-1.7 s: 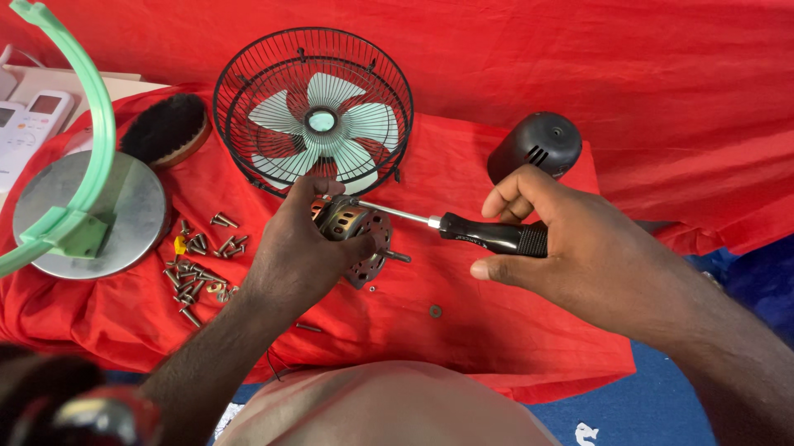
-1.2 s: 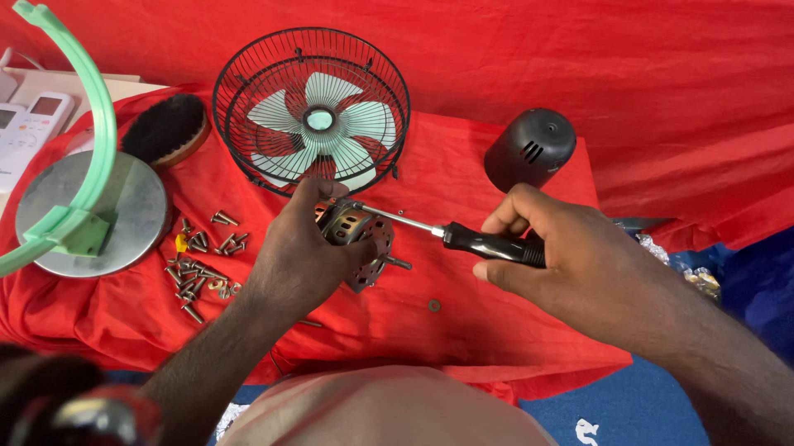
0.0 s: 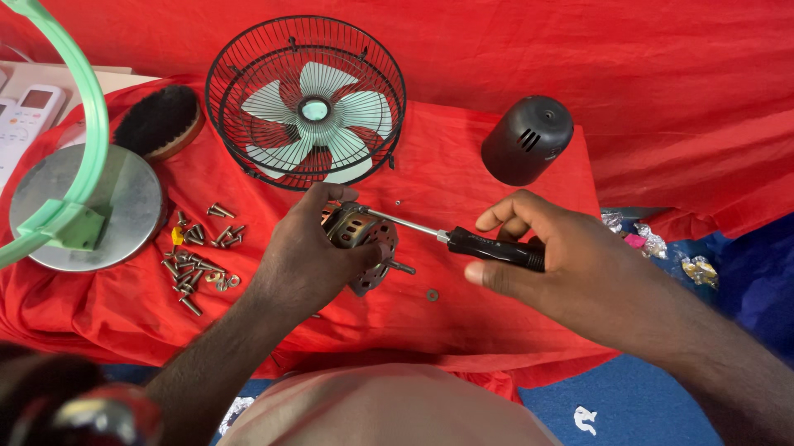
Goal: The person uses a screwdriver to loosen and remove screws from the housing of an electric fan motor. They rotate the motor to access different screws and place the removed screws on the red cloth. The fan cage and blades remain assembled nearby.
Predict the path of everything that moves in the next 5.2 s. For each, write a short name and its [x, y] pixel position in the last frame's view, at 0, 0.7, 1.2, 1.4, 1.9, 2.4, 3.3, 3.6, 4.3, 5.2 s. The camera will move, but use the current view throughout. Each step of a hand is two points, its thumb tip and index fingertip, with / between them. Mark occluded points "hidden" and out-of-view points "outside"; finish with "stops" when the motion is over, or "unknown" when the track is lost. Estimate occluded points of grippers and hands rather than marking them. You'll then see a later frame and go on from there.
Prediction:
black-handled screwdriver: [457, 240] [457, 238] [455, 240] [451, 241] [449, 243] [447, 248] [444, 265] [440, 260] [437, 273] [445, 226]
metal fan motor: [360, 243] [356, 243] [355, 243] [353, 242] [350, 242] [350, 242] [349, 245] [349, 244] [351, 247] [385, 244]
left hand: [381, 252]/[347, 198] [378, 251]/[345, 201] [374, 253]/[343, 208] [377, 252]/[348, 208] [374, 252]/[345, 206] [374, 252]/[346, 207] [370, 258]/[349, 220] [374, 253]/[351, 220] [365, 261]/[352, 223] [407, 259]/[363, 207]
right hand: [466, 269]/[474, 226] [488, 263]/[496, 249] [487, 260]/[495, 256] [474, 284]/[482, 245] [469, 279]/[485, 247] [465, 281]/[458, 242] [461, 260]/[454, 269] [453, 287]/[461, 271] [444, 275]/[439, 277] [415, 232]/[428, 249]

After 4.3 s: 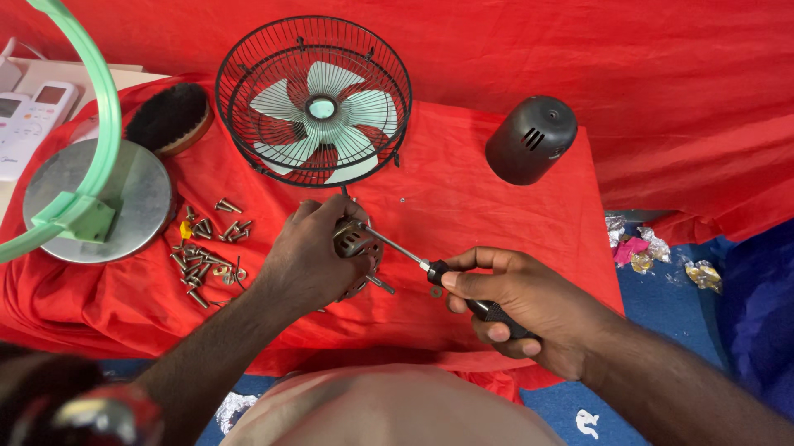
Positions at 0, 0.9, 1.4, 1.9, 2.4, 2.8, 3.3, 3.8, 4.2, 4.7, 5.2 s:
black-handled screwdriver: [439, 274] [447, 228] [442, 215] [451, 218] [443, 220] stops
metal fan motor: [354, 248] [387, 245] [394, 235] [386, 234] stops
long thin screw: hidden hidden hidden hidden hidden hidden [360, 227] [358, 216] [396, 201] [425, 190] [436, 205]
left hand: [368, 262]/[356, 224] [410, 260]/[366, 208] [414, 264]/[381, 205] [405, 259]/[361, 208] [349, 224]/[359, 220] [350, 235]/[358, 232] [347, 232]/[349, 221] [350, 218]/[334, 218] [383, 205]/[375, 197] [378, 190]/[374, 185] [383, 212]/[379, 208]
right hand: [446, 276]/[441, 278] [418, 233]/[430, 250] [419, 230]/[431, 242] [459, 248]/[470, 226] [448, 233]/[458, 207] [439, 236]/[444, 212] [434, 233]/[437, 213] [440, 228]/[443, 210] [402, 198]/[393, 211] [440, 195]/[430, 192] [446, 201]/[450, 215]

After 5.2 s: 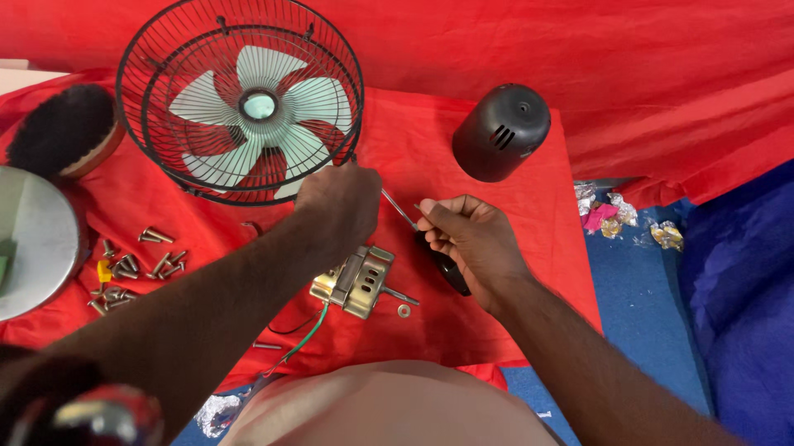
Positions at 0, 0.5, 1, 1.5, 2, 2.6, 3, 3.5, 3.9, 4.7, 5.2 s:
metal fan motor: [354, 278] [354, 278] [354, 278] [354, 278] [378, 278] [377, 274] [376, 268] [371, 264] [367, 278] stops
long thin screw: [418, 207] [430, 212] [425, 226] [433, 249] [429, 241] hidden hidden hidden hidden hidden hidden
left hand: [358, 218]/[352, 212] [354, 210]/[347, 206] [353, 209]/[346, 199] [330, 213]/[328, 201] [308, 226]/[315, 240] [329, 233]/[337, 257] [342, 217]/[336, 231] [335, 208]/[333, 232] [321, 213]/[323, 228] [367, 187]/[374, 200] [330, 193]/[340, 203]
right hand: [429, 202]/[434, 216] [438, 219]/[429, 206] [435, 232]/[422, 220] [442, 253]/[423, 246] [435, 245]/[420, 242] [419, 237]/[408, 243] [412, 254]/[404, 256] [413, 258]/[405, 259] [414, 259]/[409, 260] [413, 214]/[391, 195] [386, 236]/[381, 237]

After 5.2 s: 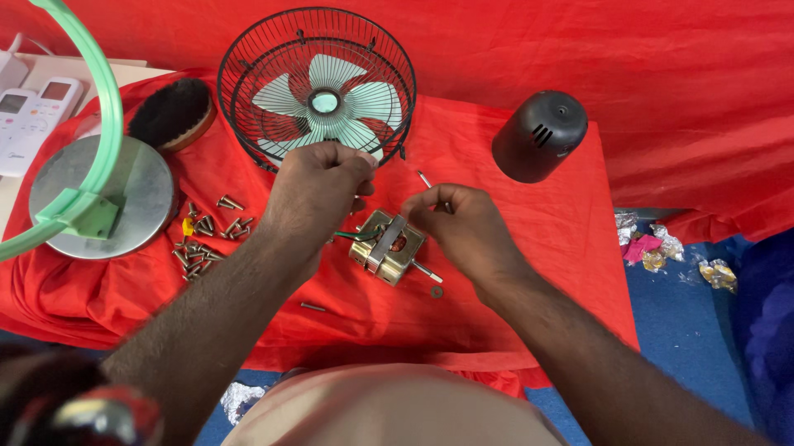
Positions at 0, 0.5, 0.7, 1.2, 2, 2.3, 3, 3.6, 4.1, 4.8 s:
long thin screw: hidden hidden hidden hidden hidden [446, 228] [434, 211] [417, 226] [414, 229] [415, 232]
left hand: [364, 163]/[372, 175] [361, 183]/[364, 196] [365, 192]/[364, 205] [372, 218]/[364, 226] [396, 188]/[395, 194] [402, 193]/[399, 198] [386, 196]/[383, 198] [392, 201]/[385, 207] [367, 213]/[373, 213] [373, 219]/[374, 218]
right hand: [407, 208]/[403, 212] [386, 210]/[389, 216] [400, 205]/[400, 214] [423, 212]/[414, 217] [408, 239]/[411, 239] [453, 238]/[440, 211] [446, 216]/[434, 197] [425, 230]/[430, 220] [426, 232]/[426, 226] [426, 232]/[421, 216]

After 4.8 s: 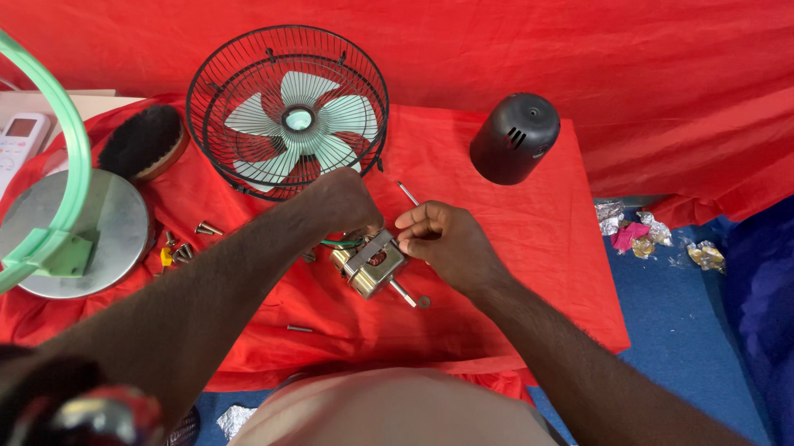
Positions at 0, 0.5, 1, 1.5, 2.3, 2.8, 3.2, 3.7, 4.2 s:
black-handled screwdriver: [431, 224] [431, 224] [431, 224] [431, 224] [431, 224] [431, 224] [437, 226] [433, 229] [424, 253]
metal fan motor: [368, 261] [369, 260] [368, 260] [367, 260] [373, 252] [374, 245] [366, 242] [343, 248] [330, 252]
long thin screw: [396, 243] [394, 241] [394, 240] [392, 242] [386, 241] [378, 223] [358, 214] [334, 219] [325, 224]
left hand: [355, 232]/[356, 230] [352, 231]/[355, 231] [347, 230]/[351, 225] [377, 239]/[356, 226] [380, 276]/[356, 232] [397, 241]/[361, 231] [374, 241]/[338, 218] [354, 246]/[329, 235] [345, 249]/[322, 236]
right hand: [406, 242]/[401, 226] [403, 240]/[403, 228] [405, 242]/[402, 229] [403, 241]/[400, 227] [397, 241]/[398, 244] [419, 199]/[420, 204] [458, 266]/[480, 244] [473, 264]/[477, 243] [466, 279]/[471, 257]

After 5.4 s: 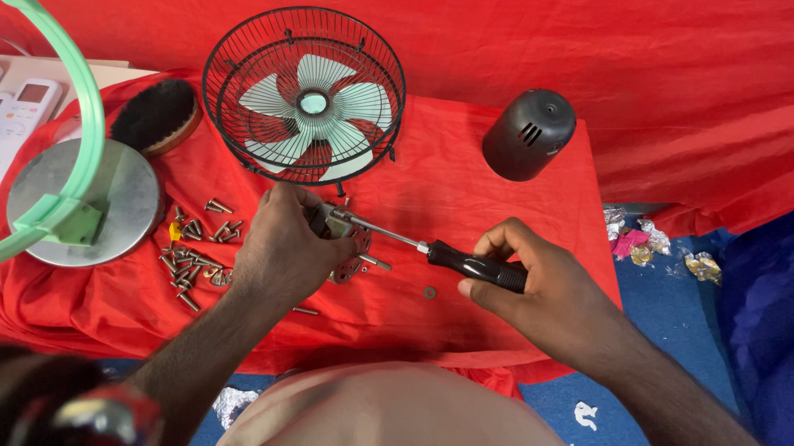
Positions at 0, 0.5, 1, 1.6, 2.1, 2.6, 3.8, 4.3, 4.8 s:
black-handled screwdriver: [437, 253] [433, 252] [434, 256] [429, 253] [426, 255] [420, 248] [429, 257] [429, 251] [434, 246]
left hand: [363, 244]/[309, 213] [356, 247]/[304, 206] [358, 246]/[307, 207] [357, 248]/[306, 220] [350, 253]/[300, 219] [344, 249]/[297, 216] [361, 246]/[309, 218] stops
right hand: [467, 288]/[487, 270] [475, 277]/[479, 276] [460, 265]/[472, 279] [449, 291]/[465, 246] [443, 290]/[467, 255] [441, 280]/[461, 255] [445, 301]/[466, 260] [453, 288]/[469, 248] [466, 274]/[481, 248]

